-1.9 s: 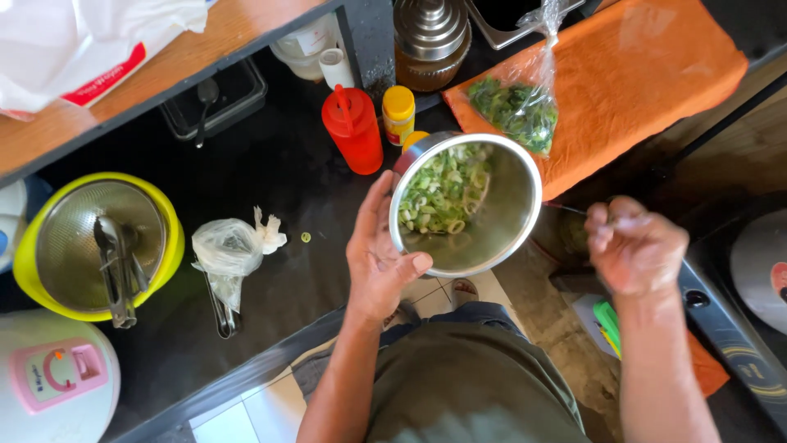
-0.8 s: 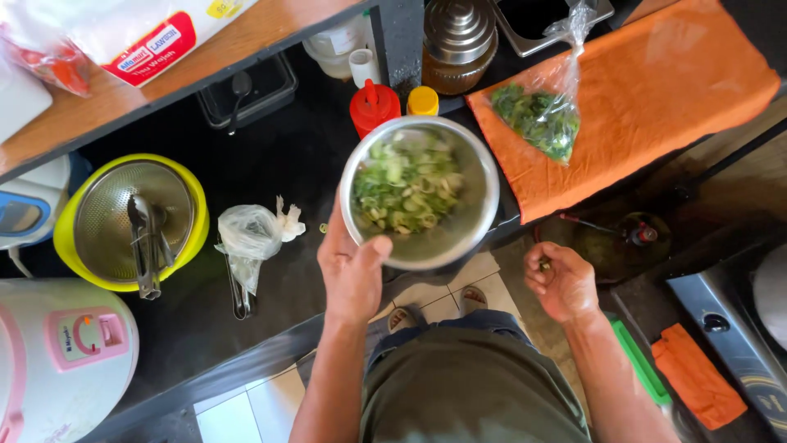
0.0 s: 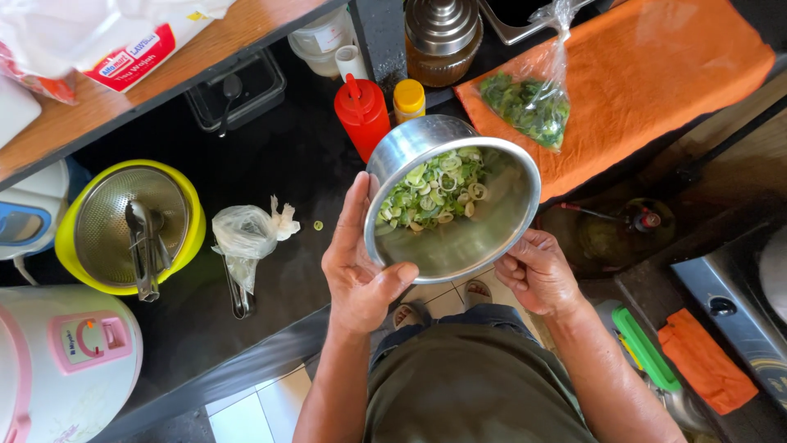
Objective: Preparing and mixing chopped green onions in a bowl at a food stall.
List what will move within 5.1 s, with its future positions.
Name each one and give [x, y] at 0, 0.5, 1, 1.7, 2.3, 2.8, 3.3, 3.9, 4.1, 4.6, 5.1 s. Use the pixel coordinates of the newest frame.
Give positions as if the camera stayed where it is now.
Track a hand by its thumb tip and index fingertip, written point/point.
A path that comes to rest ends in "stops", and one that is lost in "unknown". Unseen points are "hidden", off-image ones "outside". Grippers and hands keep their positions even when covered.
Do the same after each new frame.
steel bowl of chopped green onions: [450, 202] [448, 200] [448, 197] [434, 199] [407, 295] [274, 355] [255, 385] [259, 395] [242, 396] [252, 420] outside
crumpled clear plastic bag: [243, 240] [243, 240] [243, 240] [243, 240] [243, 240] [243, 240] [243, 240] [243, 240] [243, 240] outside [193, 254]
crumpled white tissue scrap: [284, 221] [284, 221] [284, 221] [284, 221] [284, 221] [284, 221] [284, 221] [252, 239] [282, 215] [233, 228] [277, 124]
single green onion slice: [317, 225] [317, 225] [317, 225] [317, 225] [317, 225] [317, 225] [249, 254] hidden hidden hidden hidden
left hand: [414, 268]/[363, 180] [414, 265]/[360, 177] [416, 264]/[361, 176] [405, 255]/[356, 182] [386, 333]/[365, 285] [265, 399]/[249, 371] [243, 434]/[235, 398] outside/[236, 409] outside/[221, 415] outside outside
right hand: [513, 237]/[513, 253] [509, 240]/[501, 245] [508, 239]/[498, 242] [505, 239]/[495, 248] [483, 250]/[497, 267] [314, 259]/[315, 246] [320, 209]/[321, 213] [315, 215]/[323, 207] [329, 178]/[331, 192] [197, 229]/[210, 225] [295, 177]/[292, 174]

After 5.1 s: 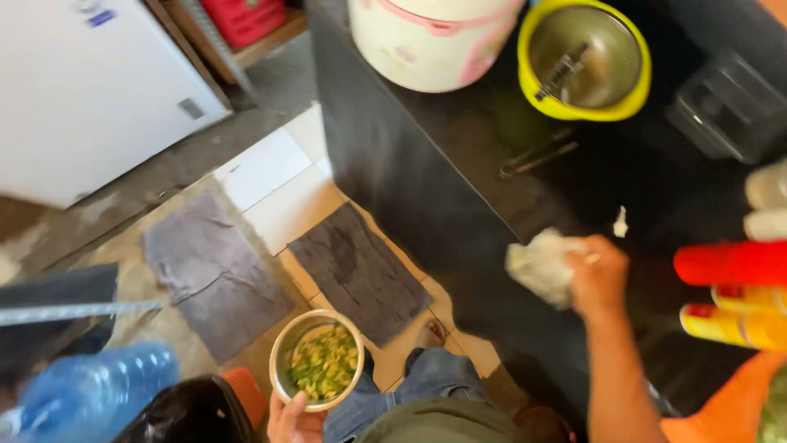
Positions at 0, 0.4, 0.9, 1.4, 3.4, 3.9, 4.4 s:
steel bowl of chopped green onions: [317, 359] [310, 367] [328, 392] [314, 440] hidden hidden hidden
crumpled clear plastic bag: [545, 266] [628, 264] [581, 247] [422, 348] hidden hidden hidden
crumpled white tissue scrap: [620, 223] [638, 238] hidden hidden outside outside hidden
left hand: [301, 399]/[295, 362] [294, 406]/[281, 376] [317, 430]/[294, 401] outside unknown
right hand: [570, 256]/[571, 252] [634, 252]/[644, 238] [588, 231]/[587, 231] [422, 314]/[420, 322] outside outside outside

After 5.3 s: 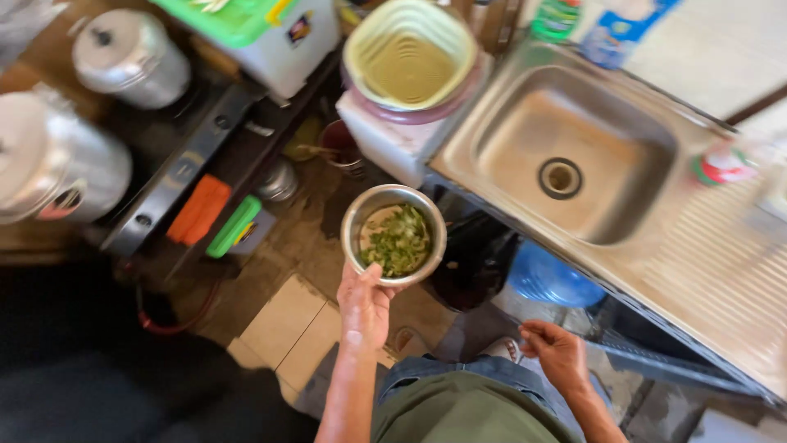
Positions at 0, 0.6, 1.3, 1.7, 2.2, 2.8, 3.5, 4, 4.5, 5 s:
steel bowl of chopped green onions: [393, 235] [264, 317] [151, 376] [155, 376] [137, 392] [163, 221] [169, 220] [206, 269] [160, 331] [135, 345]
left hand: [377, 273]/[374, 248] [238, 372]/[234, 324] outside/[166, 402] outside/[137, 403] outside/[123, 416] [180, 421]/[203, 386] [223, 400]/[235, 380] outside outside outside
right hand: [527, 333]/[524, 324] [377, 315]/[366, 291] [175, 386]/[165, 329] [176, 338]/[171, 306] [150, 347]/[150, 320] [203, 275]/[202, 216] [199, 281]/[213, 201] [232, 275]/[221, 253] [190, 349]/[158, 309] [171, 363]/[152, 297]

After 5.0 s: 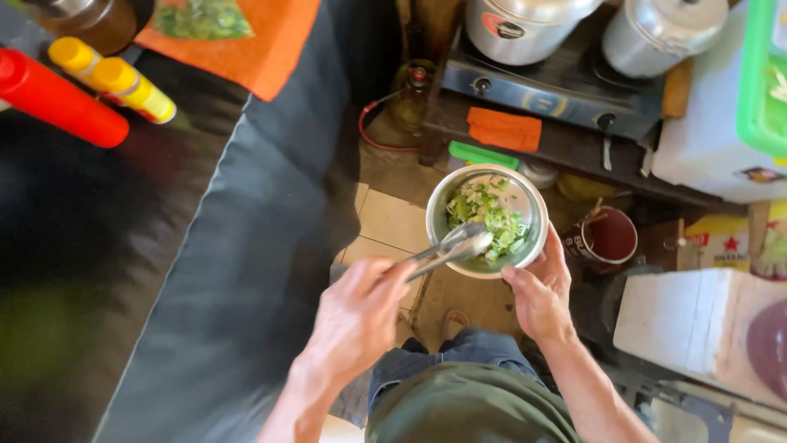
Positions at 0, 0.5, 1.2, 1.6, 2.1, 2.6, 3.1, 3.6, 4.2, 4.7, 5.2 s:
steel bowl of chopped green onions: [487, 220] [516, 216] [526, 232] [523, 236] [522, 326] [515, 304] [508, 259] [507, 263] [513, 245] [516, 237] [519, 199]
small steel tongs: [437, 255] [494, 244] [483, 235] [490, 237] [487, 261] [483, 295] [490, 276] [499, 275] [471, 256] [481, 222] [493, 203]
left hand: [397, 287]/[402, 265] [450, 293]/[465, 257] [432, 270]/[440, 241] [418, 281]/[429, 248] unknown
right hand: [507, 273]/[533, 213] [508, 275]/[549, 216] [534, 294]/[535, 232] [543, 298]/[532, 236] [616, 393]/[545, 277] [598, 366]/[553, 270] [555, 326]/[540, 243] [552, 324]/[539, 249] [552, 311]/[545, 236] [554, 298]/[540, 230] [556, 255]/[538, 204]

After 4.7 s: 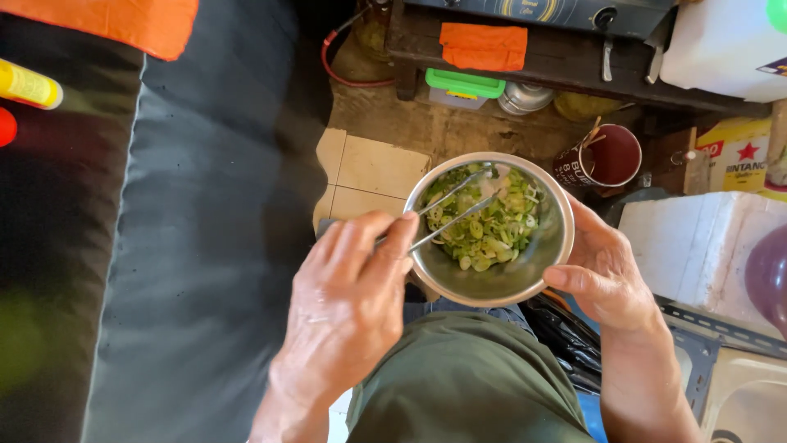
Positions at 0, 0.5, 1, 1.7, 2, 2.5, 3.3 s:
steel bowl of chopped green onions: [488, 229] [489, 179] [360, 235] outside outside outside outside
small steel tongs: [440, 214] [460, 184] [376, 243] [110, 418] outside outside outside
left hand: [407, 271]/[412, 219] [417, 240]/[441, 192] [375, 269]/[365, 232] [159, 428]/[117, 437] outside outside outside
right hand: [554, 274]/[540, 188] [557, 221]/[537, 156] [471, 218]/[443, 184] [182, 307]/[168, 290] [1, 343]/outside outside [290, 206]/[288, 204]

